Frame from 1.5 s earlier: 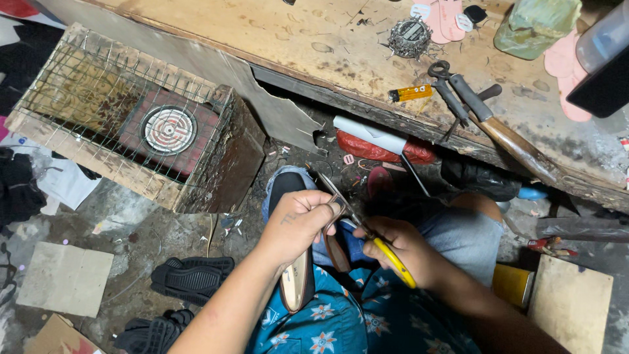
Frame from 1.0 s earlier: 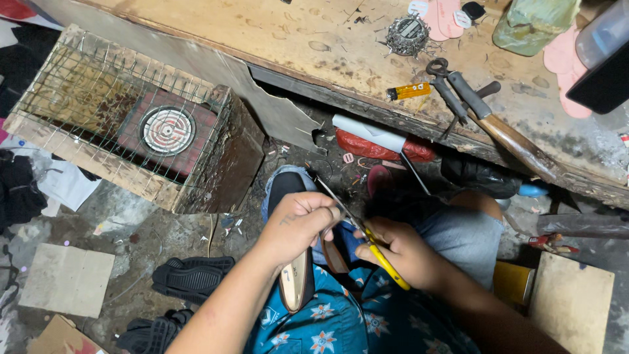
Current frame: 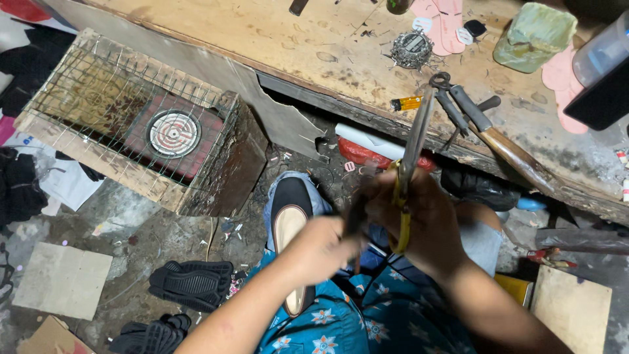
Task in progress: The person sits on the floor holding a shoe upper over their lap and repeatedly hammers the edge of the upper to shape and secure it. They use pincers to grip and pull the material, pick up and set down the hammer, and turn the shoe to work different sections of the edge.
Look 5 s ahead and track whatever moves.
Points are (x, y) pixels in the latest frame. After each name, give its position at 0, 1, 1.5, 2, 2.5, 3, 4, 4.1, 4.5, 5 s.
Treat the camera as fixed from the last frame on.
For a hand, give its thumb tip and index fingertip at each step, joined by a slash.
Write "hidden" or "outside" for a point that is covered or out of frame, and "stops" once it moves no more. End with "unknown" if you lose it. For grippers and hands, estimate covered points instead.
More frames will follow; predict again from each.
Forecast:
yellow-handled scissors: (406, 175) (355, 220) (417, 178) (528, 116) hidden hidden hidden hidden hidden hidden
black strap with brown edges: (354, 216) (248, 198) (189, 192) (107, 251) (169, 187) (179, 161) (148, 161) (147, 158) (147, 156) (97, 210)
left hand: (363, 236)/(351, 251) (320, 189)/(318, 192) (279, 199)/(263, 176) (125, 241)/(120, 231) (166, 170)/(170, 164) (143, 144)/(157, 137) (117, 159)/(135, 144) (115, 156)/(131, 142) (116, 156)/(138, 145) (72, 208)/(85, 198)
right hand: (381, 211)/(388, 186) (350, 232)/(347, 226) (401, 186)/(422, 175) (500, 168)/(519, 158) (497, 196)/(513, 190) (459, 237)/(470, 233) (453, 234)/(461, 238) (454, 236)/(460, 237) (455, 235)/(459, 236) (460, 240)/(464, 236)

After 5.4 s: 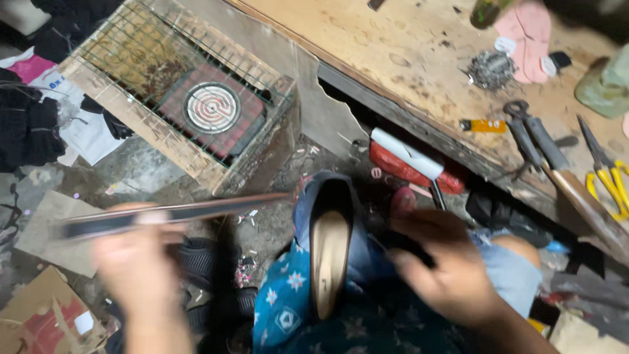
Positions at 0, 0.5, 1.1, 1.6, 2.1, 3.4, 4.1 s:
black strap with brown edges: (175, 213) (318, 238) (329, 234) (366, 255) (374, 270) (385, 230) (384, 226)
black shoe upper on wooden last: (330, 248) (330, 248) (330, 248) (368, 254) (377, 264) (398, 245) (393, 242)
left hand: (159, 216)/(146, 212) (281, 214)/(288, 231) (303, 243)/(304, 242) (329, 251)/(338, 247) (341, 260)/(366, 256) (386, 264)/(391, 215) (382, 260)/(384, 225)
right hand: (400, 258)/(404, 229) (371, 276)/(380, 289) (357, 254)/(357, 267) (399, 262)/(379, 261) (407, 282)/(383, 270) (409, 233)/(400, 218) (401, 232)/(389, 223)

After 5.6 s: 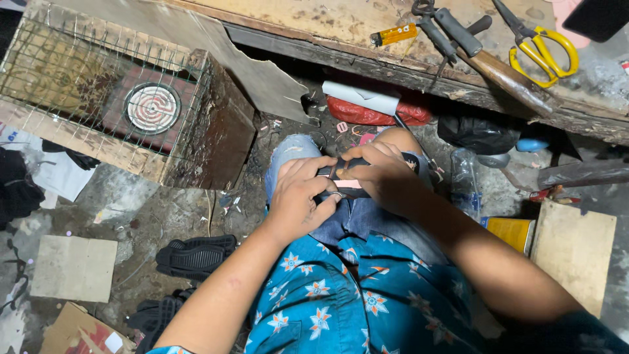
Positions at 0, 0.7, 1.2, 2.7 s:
metal pincers with gray grips: (442, 30) (442, 30) (442, 30) (423, 34)
left hand: (337, 201)/(331, 193) (336, 196)/(329, 189) (335, 196)/(332, 177) (333, 190)/(332, 182)
right hand: (357, 179)/(340, 174) (358, 194)/(344, 175) (350, 197)/(345, 179) (423, 62)/(434, 40)

